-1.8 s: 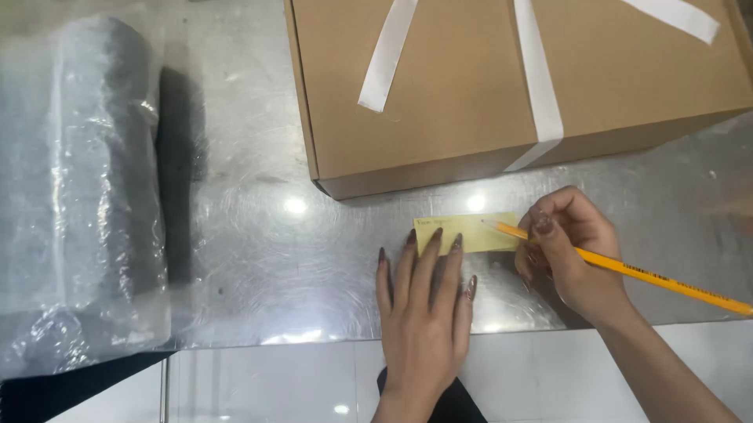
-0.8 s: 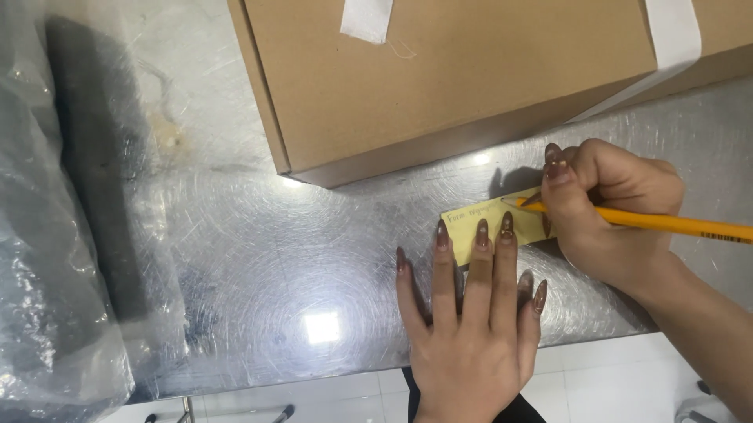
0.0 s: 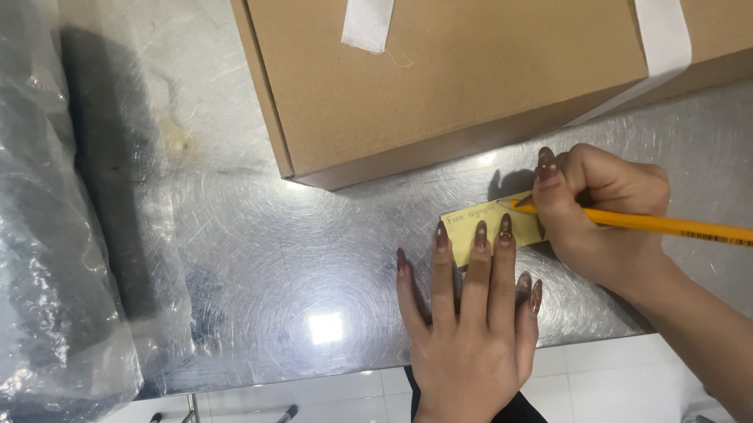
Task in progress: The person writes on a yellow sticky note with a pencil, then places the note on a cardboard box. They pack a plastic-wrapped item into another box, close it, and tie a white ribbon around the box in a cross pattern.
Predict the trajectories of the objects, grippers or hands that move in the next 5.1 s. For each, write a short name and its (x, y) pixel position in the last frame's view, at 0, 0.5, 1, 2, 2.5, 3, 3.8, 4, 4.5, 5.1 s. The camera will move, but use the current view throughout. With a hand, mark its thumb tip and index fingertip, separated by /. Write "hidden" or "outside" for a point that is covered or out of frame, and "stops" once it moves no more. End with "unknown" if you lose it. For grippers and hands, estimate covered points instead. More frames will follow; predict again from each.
yellow-orange pencil: (673, 227) (686, 226) (689, 228) (692, 226) (686, 243) (654, 236) (676, 220) (680, 220) (681, 223) (691, 219)
right hand: (542, 164)/(581, 217) (543, 166)/(584, 219) (543, 168)/(587, 219) (544, 169)/(586, 221) (534, 175)/(562, 200) (524, 208)/(529, 203) (541, 162)/(586, 219) (544, 159)/(586, 213) (547, 156)/(588, 220) (556, 156)/(597, 214)

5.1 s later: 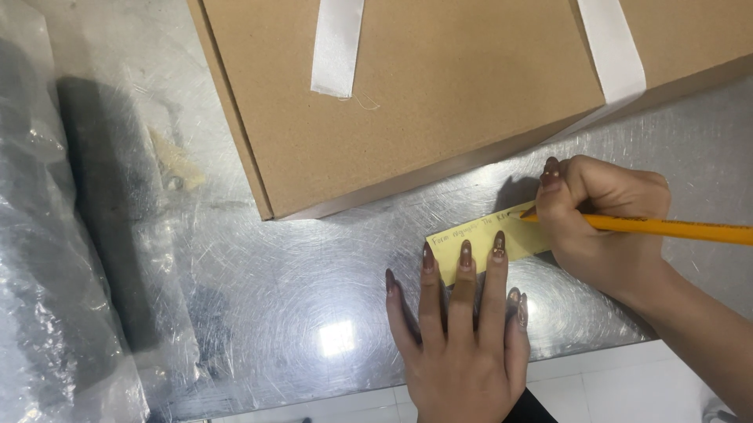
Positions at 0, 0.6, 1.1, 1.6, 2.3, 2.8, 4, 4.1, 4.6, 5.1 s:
yellow sticky note: (482, 244) (484, 245) (485, 245) (485, 244) (486, 242) (493, 240) (499, 235) stops
yellow-orange pencil: (679, 230) (686, 230) (692, 225) (696, 222) (691, 224) (705, 220) (719, 213) (722, 212) (661, 254) (611, 276)
left hand: (517, 305)/(501, 252) (516, 304)/(500, 252) (519, 309)/(499, 253) (516, 303)/(499, 254) (518, 302)/(500, 252) (516, 305)/(500, 253) (520, 305)/(498, 256) (505, 309)/(492, 272) (485, 319)/(479, 278) (486, 317)/(479, 280)
right hand: (543, 171)/(587, 228) (546, 170)/(587, 228) (552, 170)/(591, 227) (554, 169)/(594, 225) (547, 167)/(589, 225) (567, 162)/(601, 221) (575, 158)/(611, 222) (581, 149)/(600, 217) (525, 206)/(548, 213) (460, 217)/(504, 254)

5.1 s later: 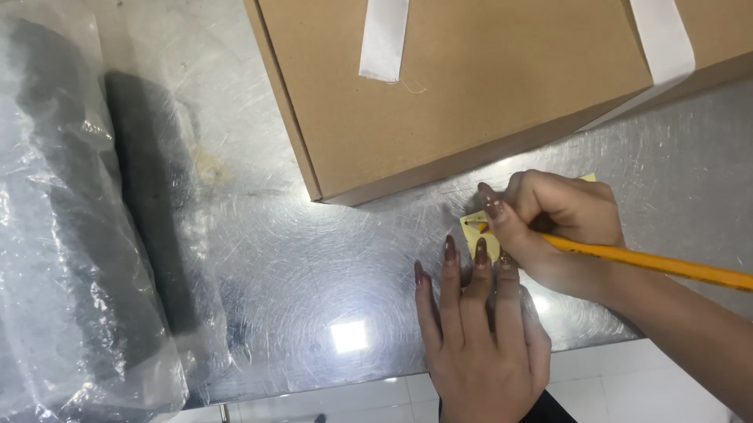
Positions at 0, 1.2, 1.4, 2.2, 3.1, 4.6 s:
yellow-orange pencil: (647, 261) (653, 253) (655, 254) (666, 246) (670, 244) (675, 240)
left hand: (515, 304)/(507, 268) (532, 302)/(513, 267) (531, 302)/(514, 264) (527, 299)/(512, 265) stops
right hand: (489, 205)/(535, 241) (512, 198)/(556, 243) (512, 196)/(557, 243) (525, 188)/(569, 239) (522, 187)/(563, 234) (534, 183)/(579, 233)

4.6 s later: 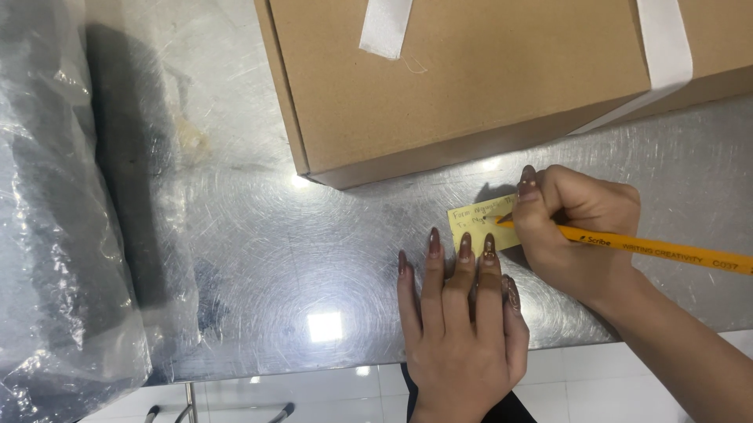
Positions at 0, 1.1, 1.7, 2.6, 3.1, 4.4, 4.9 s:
yellow-orange pencil: (653, 248) (665, 248) (665, 248) (672, 246) (674, 238) (684, 244) (695, 244)
right hand: (525, 183)/(563, 235) (533, 182)/(568, 237) (535, 184)/(574, 238) (544, 180)/(569, 238) (546, 173)/(572, 234) (556, 174)/(596, 230) (563, 178)/(604, 232)

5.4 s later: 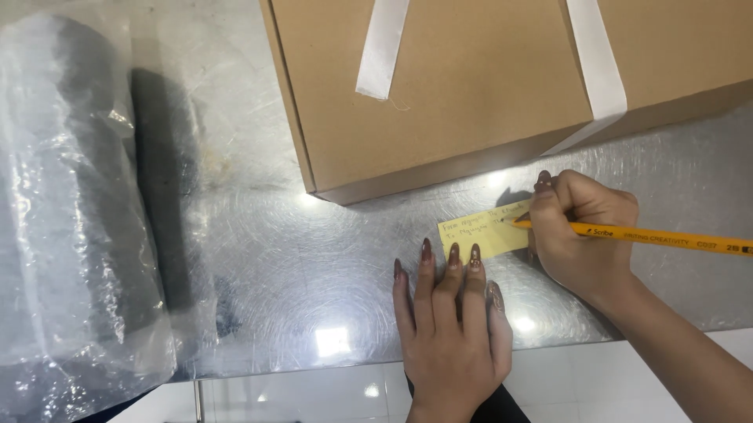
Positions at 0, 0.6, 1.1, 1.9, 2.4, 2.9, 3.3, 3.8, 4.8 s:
yellow-orange pencil: (657, 236) (662, 239) (666, 237) (664, 236) (670, 236) (669, 234) (675, 236) (677, 234) (687, 228)
right hand: (539, 187)/(571, 234) (543, 188)/(572, 234) (545, 183)/(572, 230) (549, 179)/(573, 233) (552, 176)/(569, 230) (562, 172)/(586, 230) (565, 182)/(588, 233) (568, 173)/(592, 228) (577, 181)/(587, 229)

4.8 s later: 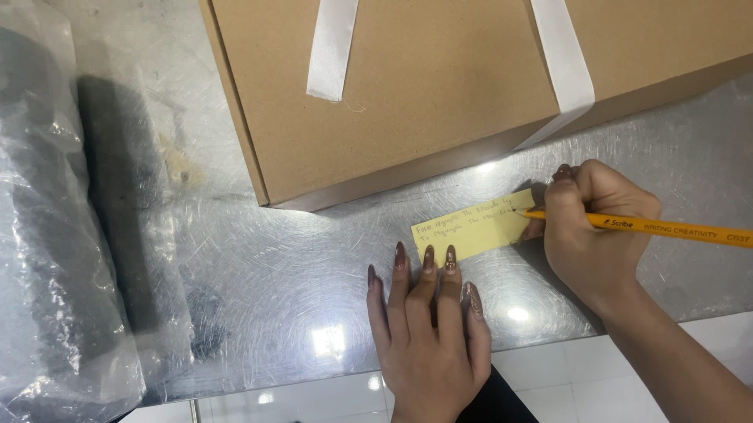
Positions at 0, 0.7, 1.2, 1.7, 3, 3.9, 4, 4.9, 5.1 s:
yellow sticky note: (473, 228) (486, 226) (482, 226) (387, 266) outside outside outside outside outside
yellow-orange pencil: (671, 229) (709, 203) (733, 192) outside outside outside stops
left hand: (469, 299)/(454, 269) (460, 270)/(455, 258) (460, 247)/(415, 218) (376, 319)/(365, 314) outside outside outside outside outside
right hand: (558, 179)/(570, 229) (594, 153)/(617, 198) (582, 146)/(591, 188) (537, 200)/(528, 177) outside unknown

